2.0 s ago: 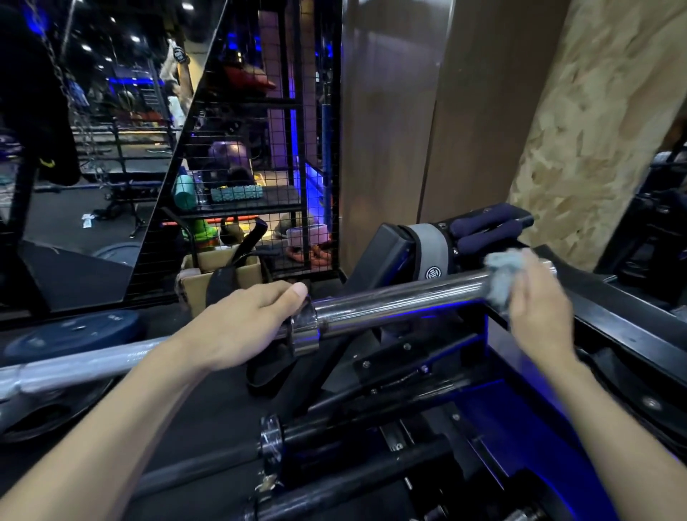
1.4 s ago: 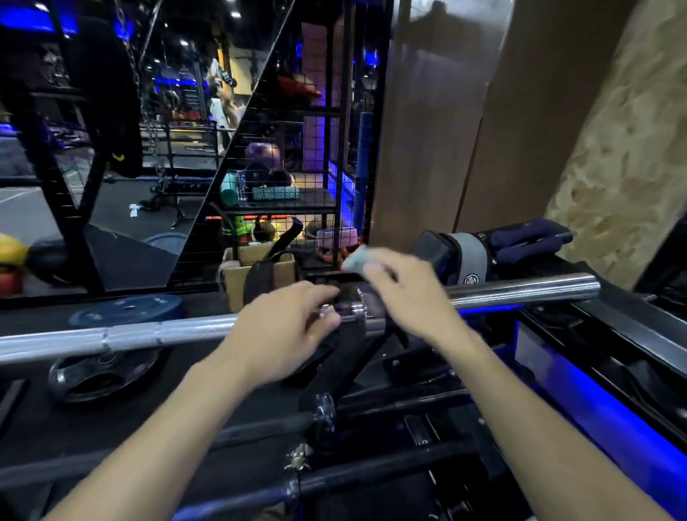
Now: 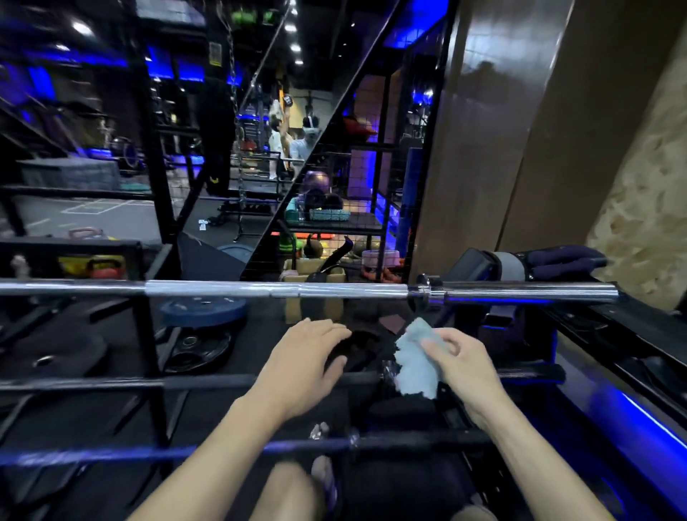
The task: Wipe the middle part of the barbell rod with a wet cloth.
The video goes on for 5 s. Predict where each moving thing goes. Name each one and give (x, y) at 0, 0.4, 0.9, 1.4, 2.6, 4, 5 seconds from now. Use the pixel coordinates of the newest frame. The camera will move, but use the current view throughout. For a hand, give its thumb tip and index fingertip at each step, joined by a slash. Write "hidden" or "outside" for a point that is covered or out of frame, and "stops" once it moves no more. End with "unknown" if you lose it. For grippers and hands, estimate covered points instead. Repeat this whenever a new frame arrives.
light blue cloth: (416, 359) (395, 316) (331, 280) (348, 295) (341, 289) (277, 282) (345, 269)
left hand: (345, 355)/(353, 328) (267, 332)/(275, 317) (265, 287)/(272, 283) (269, 296)/(256, 292) (269, 294)/(257, 288) stops
right hand: (423, 343)/(419, 343) (396, 307)/(394, 300) (334, 281)/(331, 276) (345, 290)/(348, 281) (343, 269)/(350, 281) (278, 283)/(289, 288) (344, 267)/(349, 272)

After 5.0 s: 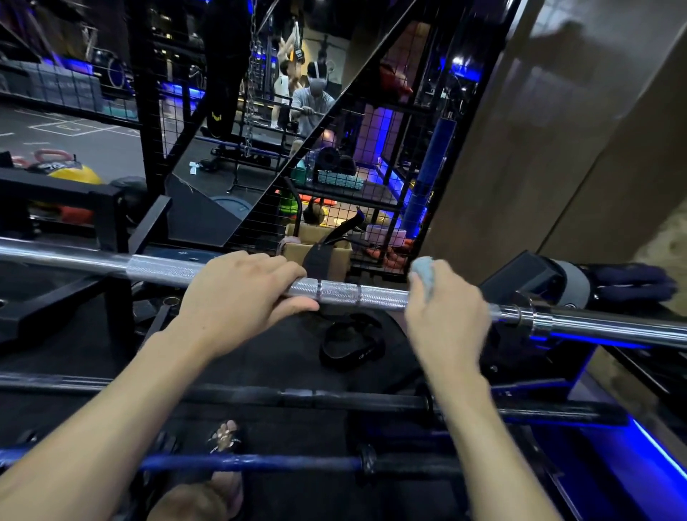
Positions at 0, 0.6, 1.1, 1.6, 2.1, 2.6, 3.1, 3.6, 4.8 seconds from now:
light blue cloth: (423, 274) (332, 281) (401, 308) (382, 280) (390, 297) (378, 290) (363, 284) (324, 274) (336, 286)
left hand: (315, 301)/(294, 275) (315, 301)/(294, 278) (315, 302)/(295, 277) (314, 301)/(293, 279) (318, 301)/(296, 281) (315, 302)/(293, 280) (316, 300)/(295, 279) (316, 301)/(295, 278) (265, 293)/(250, 252)
right hand: (422, 271)/(428, 279) (326, 262)/(325, 263) (404, 333)/(406, 316) (392, 284)/(380, 292) (400, 295)/(398, 291) (391, 291)/(374, 285) (374, 274)/(382, 289) (332, 276)/(325, 288) (346, 279)/(337, 299)

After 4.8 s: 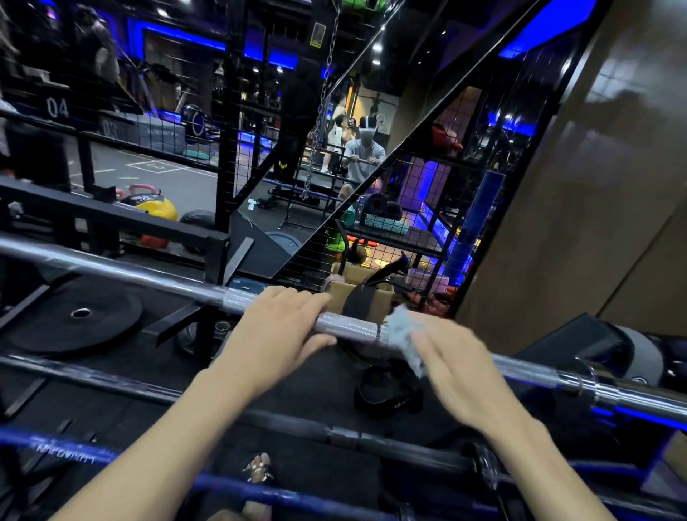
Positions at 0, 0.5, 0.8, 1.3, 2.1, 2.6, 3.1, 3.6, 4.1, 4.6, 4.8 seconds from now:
light blue cloth: (403, 334) (409, 340) (492, 361) (420, 339) (425, 346) (436, 357) (335, 347) (432, 439) outside outside outside
left hand: (339, 334)/(326, 295) (344, 337)/(336, 271) (340, 340)/(334, 295) (337, 336)/(330, 295) (345, 337)/(336, 299) (344, 337)/(333, 298) (326, 334)/(335, 301) (397, 442)/(411, 408) outside (490, 483)/(478, 515) (442, 441)/(447, 429)
right hand: (413, 328)/(401, 345) (411, 319)/(406, 331) (498, 356)/(486, 342) (441, 337)/(422, 335) (442, 347)/(436, 334) (451, 358)/(447, 332) (349, 336)/(346, 314) (452, 391)/(393, 397) (532, 507)/(461, 509) outside (510, 487)/outside

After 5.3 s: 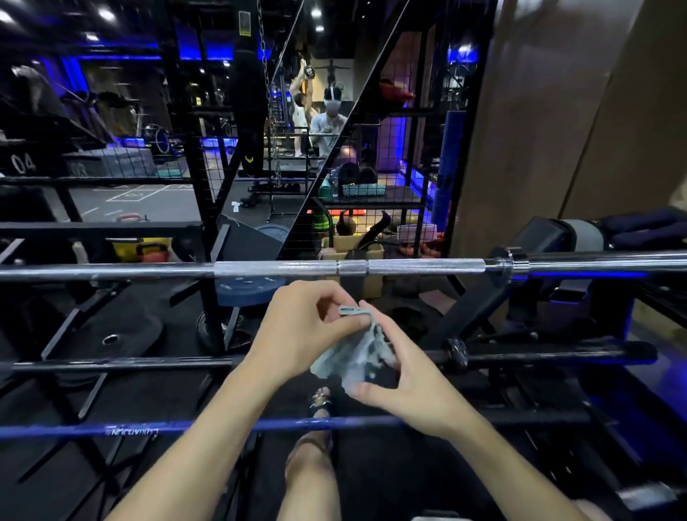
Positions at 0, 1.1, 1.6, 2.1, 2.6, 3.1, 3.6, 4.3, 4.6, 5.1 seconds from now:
light blue cloth: (355, 350) (354, 340) (344, 318) (353, 320) (287, 264) (316, 261) (326, 278) (348, 264) (353, 266) (372, 262)
left hand: (370, 319)/(357, 317) (350, 328)/(344, 304) (334, 286)/(330, 235) (337, 290)/(348, 283) (284, 253)/(280, 249) (319, 263)/(319, 265) (329, 242)/(316, 261) (350, 256)/(336, 270) (354, 240)/(342, 260) (367, 264)/(366, 263)
right hand: (351, 385)/(354, 311) (370, 326)/(374, 287) (360, 307)/(363, 251) (395, 292)/(366, 301) (392, 242)/(389, 249) (406, 249)/(411, 269) (404, 242)/(411, 261) stops

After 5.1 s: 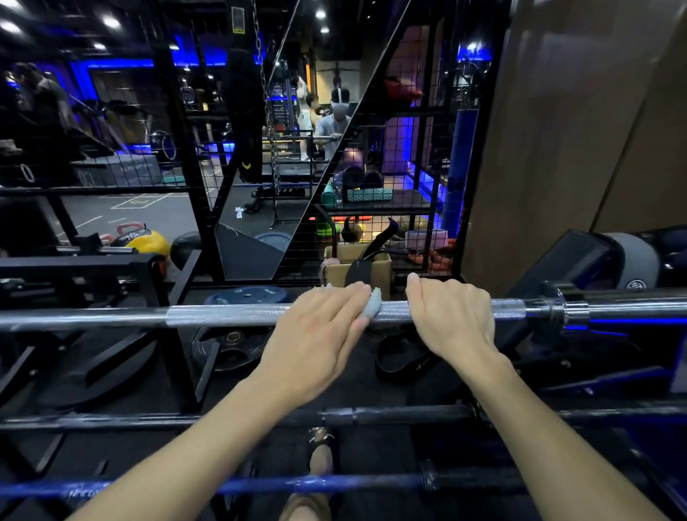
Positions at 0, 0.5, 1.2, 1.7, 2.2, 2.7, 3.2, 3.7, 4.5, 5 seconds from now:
light blue cloth: (371, 304) (383, 310) (439, 307) (458, 298) (313, 303) (356, 316) (425, 314) (435, 358) outside (642, 428)
left hand: (363, 310)/(363, 303) (378, 280)/(361, 306) (423, 278)/(408, 299) (456, 265)/(437, 286) (299, 288)/(297, 296) (342, 290)/(344, 298) (417, 298)/(413, 303) (424, 325)/(422, 344) outside (513, 465)/(514, 461)
right hand: (416, 270)/(426, 304) (417, 274)/(424, 299) (493, 303)/(491, 306) (487, 279)/(486, 292) (485, 279)/(479, 284) (488, 285)/(483, 297) (460, 296)/(453, 285) (506, 412)/(491, 377) outside (651, 413)/(652, 407)

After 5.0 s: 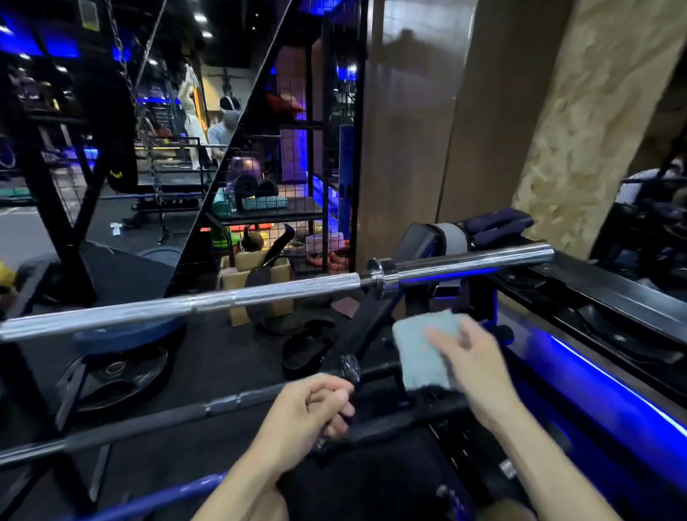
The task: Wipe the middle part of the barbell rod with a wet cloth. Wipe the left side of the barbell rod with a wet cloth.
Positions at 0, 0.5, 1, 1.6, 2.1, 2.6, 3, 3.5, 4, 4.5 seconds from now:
light blue cloth: (426, 348) (402, 274) (392, 264) (387, 256) (369, 252) (393, 421) (386, 357) (360, 333) (346, 343) (352, 340)
left hand: (346, 394)/(351, 393) (378, 298)/(374, 263) (376, 300)/(375, 268) (377, 298)/(390, 284) (351, 317)/(368, 300) (322, 392)/(332, 382) (339, 380)/(332, 376) (348, 369)/(338, 358) (334, 335)/(341, 332) (326, 346)/(344, 339)
right hand: (430, 337)/(430, 333) (408, 294)/(403, 279) (400, 284)/(397, 263) (375, 272)/(364, 258) (379, 249)/(370, 250) (397, 392)/(390, 409) (391, 339)/(386, 340) (365, 319)/(360, 324) (356, 341)/(348, 328) (368, 318)/(358, 318)

